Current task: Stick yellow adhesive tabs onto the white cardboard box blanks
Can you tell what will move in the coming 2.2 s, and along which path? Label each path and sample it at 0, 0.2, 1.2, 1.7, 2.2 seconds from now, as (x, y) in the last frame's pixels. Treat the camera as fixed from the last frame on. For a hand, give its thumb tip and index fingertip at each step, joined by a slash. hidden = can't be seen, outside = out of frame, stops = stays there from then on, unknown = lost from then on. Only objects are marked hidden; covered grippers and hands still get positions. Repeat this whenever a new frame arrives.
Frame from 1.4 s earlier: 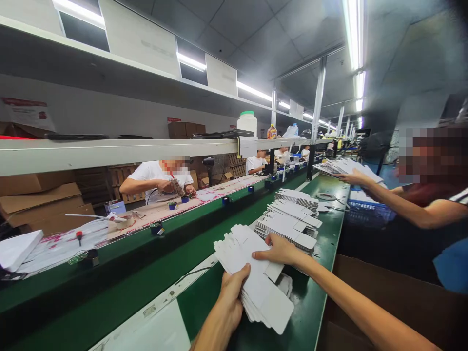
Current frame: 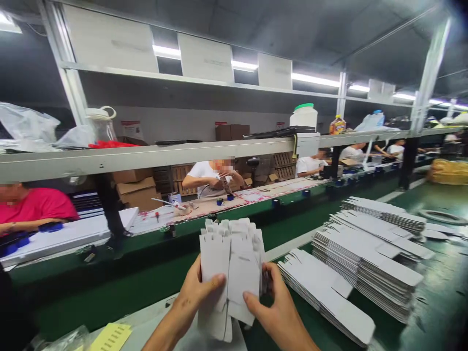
bundle of white cardboard box blanks: (231, 273) (219, 282) (198, 308) (209, 309) (202, 316)
left hand: (226, 271)/(221, 253) (213, 294)/(208, 266) (161, 335)/(185, 279) (168, 331)/(192, 284) (169, 325)/(189, 286)
right hand: (249, 287)/(256, 270) (237, 306)/(246, 279) unknown

